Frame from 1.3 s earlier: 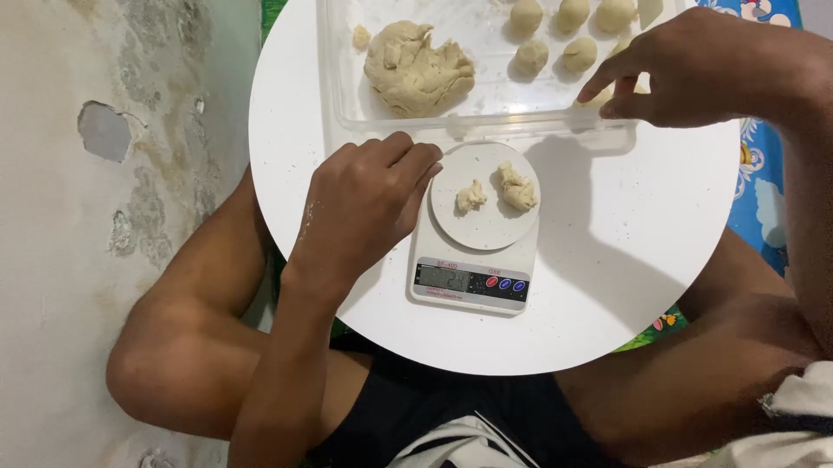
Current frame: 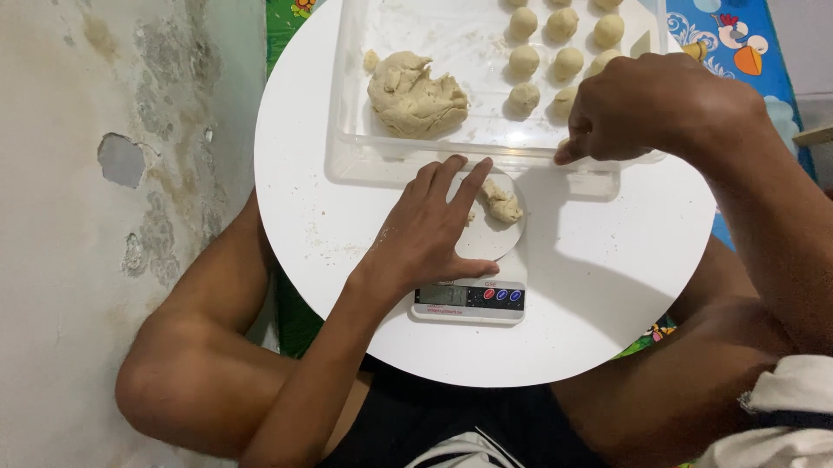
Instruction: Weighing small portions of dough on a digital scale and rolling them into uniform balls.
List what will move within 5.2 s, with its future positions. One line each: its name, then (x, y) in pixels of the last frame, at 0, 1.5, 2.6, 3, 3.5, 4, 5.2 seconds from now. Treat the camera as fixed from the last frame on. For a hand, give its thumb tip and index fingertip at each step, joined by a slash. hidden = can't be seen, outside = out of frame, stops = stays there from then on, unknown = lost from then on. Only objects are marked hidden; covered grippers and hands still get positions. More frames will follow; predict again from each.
large dough lump: (415, 96) (404, 102) (385, 89) stops
left hand: (491, 271)/(484, 160) (398, 182)/(374, 136) (394, 179)/(373, 137) (395, 179)/(372, 130) (399, 192)/(374, 116) (400, 194)/(378, 128) (402, 199)/(384, 132)
right hand: (567, 154)/(595, 133) (407, 70)/(395, 58) (449, 94)/(396, 97) (473, 113)/(418, 85) (476, 188)/(463, 178) (519, 146)/(507, 131) (516, 162)/(493, 150)

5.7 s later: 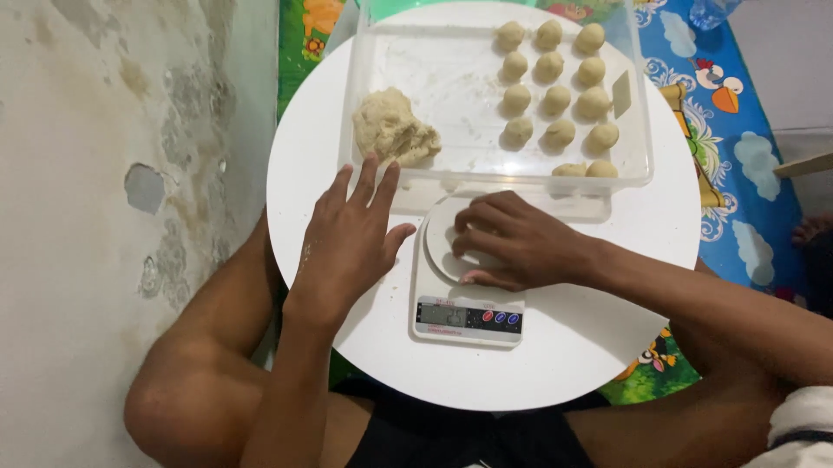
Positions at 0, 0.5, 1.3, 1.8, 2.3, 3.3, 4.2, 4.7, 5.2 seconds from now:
left hand: (406, 230)/(391, 168) (409, 221)/(393, 169) (415, 225)/(401, 181) (418, 228)/(401, 184) (419, 230)/(402, 187) (419, 231)/(405, 187) (417, 230)/(400, 185) (415, 227)/(396, 185) (394, 208)/(366, 77)
right hand: (465, 276)/(462, 249) (488, 258)/(519, 271) (453, 164)/(467, 162) (458, 137)/(470, 125) (409, 134)/(419, 98) (474, 168)/(481, 163) (385, 127)/(409, 117) (386, 115)/(434, 145) (439, 203)/(398, 95)

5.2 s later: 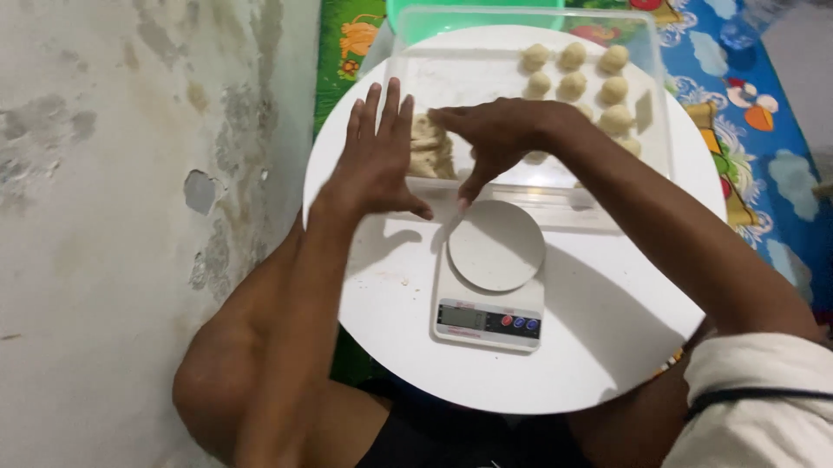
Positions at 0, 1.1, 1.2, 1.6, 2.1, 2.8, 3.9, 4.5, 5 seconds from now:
large dough lump: (429, 147) (460, 177) (459, 169) (466, 168) (472, 167) (474, 170) (464, 168) (468, 176) (440, 195)
left hand: (426, 217)/(406, 98) (453, 222)/(448, 114) (447, 213)/(434, 125) (434, 199)/(434, 177) (427, 194)/(441, 170) (431, 207)/(435, 160) (447, 199)/(445, 151) (433, 201)/(434, 170) (452, 212)/(454, 145)
right hand: (469, 212)/(434, 113) (471, 218)/(467, 164) (471, 214)/(462, 158) (491, 199)/(467, 191) (480, 197)/(475, 188) (474, 203)/(476, 183) (469, 197)/(460, 159) (482, 198)/(487, 182) (476, 201)/(472, 138)

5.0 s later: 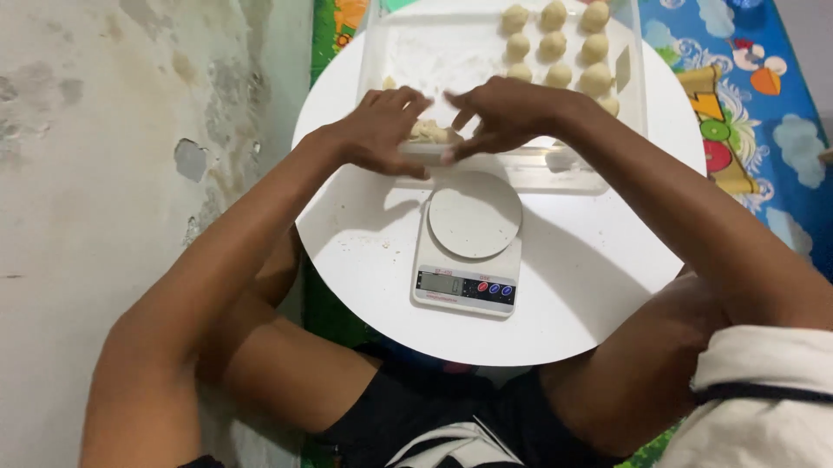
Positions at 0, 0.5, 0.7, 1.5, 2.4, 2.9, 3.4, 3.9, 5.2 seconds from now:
small dough portion: hidden hidden hidden (493, 223) (450, 200) (478, 216) (473, 216) (473, 216) (480, 159)
left hand: (425, 177)/(428, 102) (360, 96)/(381, 89) (451, 160)/(453, 145) (510, 212)/(512, 167) (455, 168)/(445, 131) (446, 155)/(440, 128) (416, 151)/(417, 126) (437, 168)/(442, 158) (466, 174)/(481, 127)
right hand: (450, 165)/(448, 94) (477, 87)/(483, 132) (483, 95)/(490, 179) (572, 98)/(490, 107) (460, 207)/(446, 147) (498, 220)/(480, 185) (532, 160)/(521, 136) (528, 171)/(519, 149) (468, 167)/(469, 141)

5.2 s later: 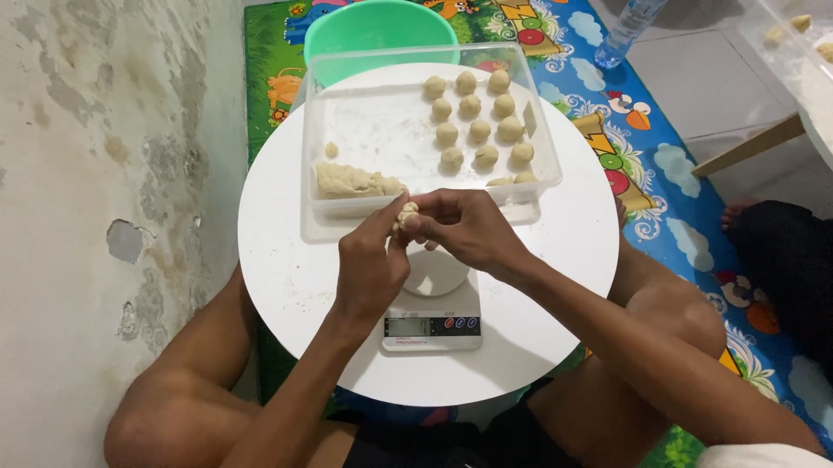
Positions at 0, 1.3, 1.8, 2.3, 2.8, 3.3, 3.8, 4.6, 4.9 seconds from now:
small dough portion: (407, 214) (391, 232) (416, 239) (413, 231) (410, 223) (408, 215) (410, 209) (396, 238) (425, 264)
left hand: (407, 231)/(409, 193) (396, 223)/(419, 212) (430, 249)/(430, 212) (439, 235)/(442, 198) (449, 246)/(441, 207) (410, 210)/(401, 213) (408, 202)/(402, 198) (399, 242)/(405, 278) (416, 264)/(435, 277)
right hand: (405, 224)/(406, 206) (395, 210)/(388, 266) (425, 185)/(397, 230) (455, 148)/(413, 196) (429, 150)/(418, 176) (403, 239)/(397, 181) (423, 213)/(442, 218) (420, 251)/(420, 215) (436, 282)/(440, 253)

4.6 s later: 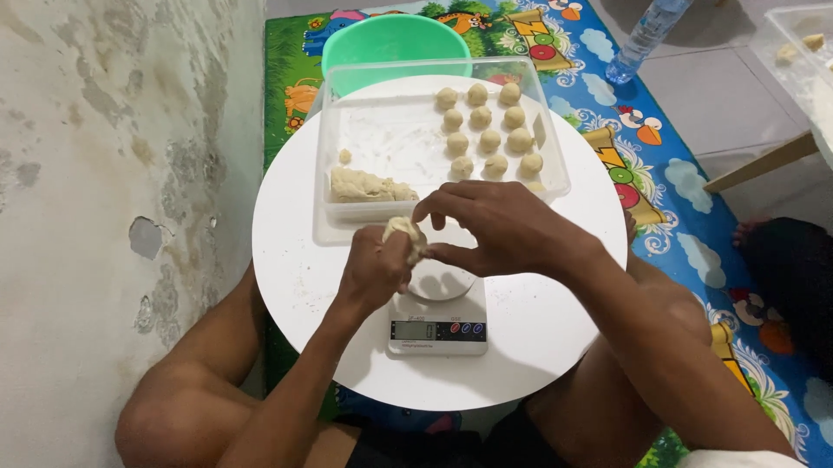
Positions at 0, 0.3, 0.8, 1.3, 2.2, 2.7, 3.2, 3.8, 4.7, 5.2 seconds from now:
small dough portion: (405, 237) (432, 263) (441, 221) (439, 227) (435, 237) (442, 242) hidden hidden hidden hidden
left hand: (408, 242)/(412, 277) (423, 264)/(441, 278) (424, 245)/(433, 199) (442, 244)/(426, 244) (453, 252)/(437, 219) (449, 236)/(438, 237) (469, 260)/(444, 199) (432, 228)/(442, 220) (467, 270)/(461, 211) (449, 242)/(456, 249)
right hand: (428, 250)/(428, 216) (443, 282)/(447, 254) (437, 236)/(470, 262) (412, 198)/(403, 198) (445, 162)/(425, 177) (450, 178)/(423, 185) (436, 159)/(438, 199) (455, 158)/(401, 177) (444, 154)/(428, 184) (441, 167)/(392, 189)

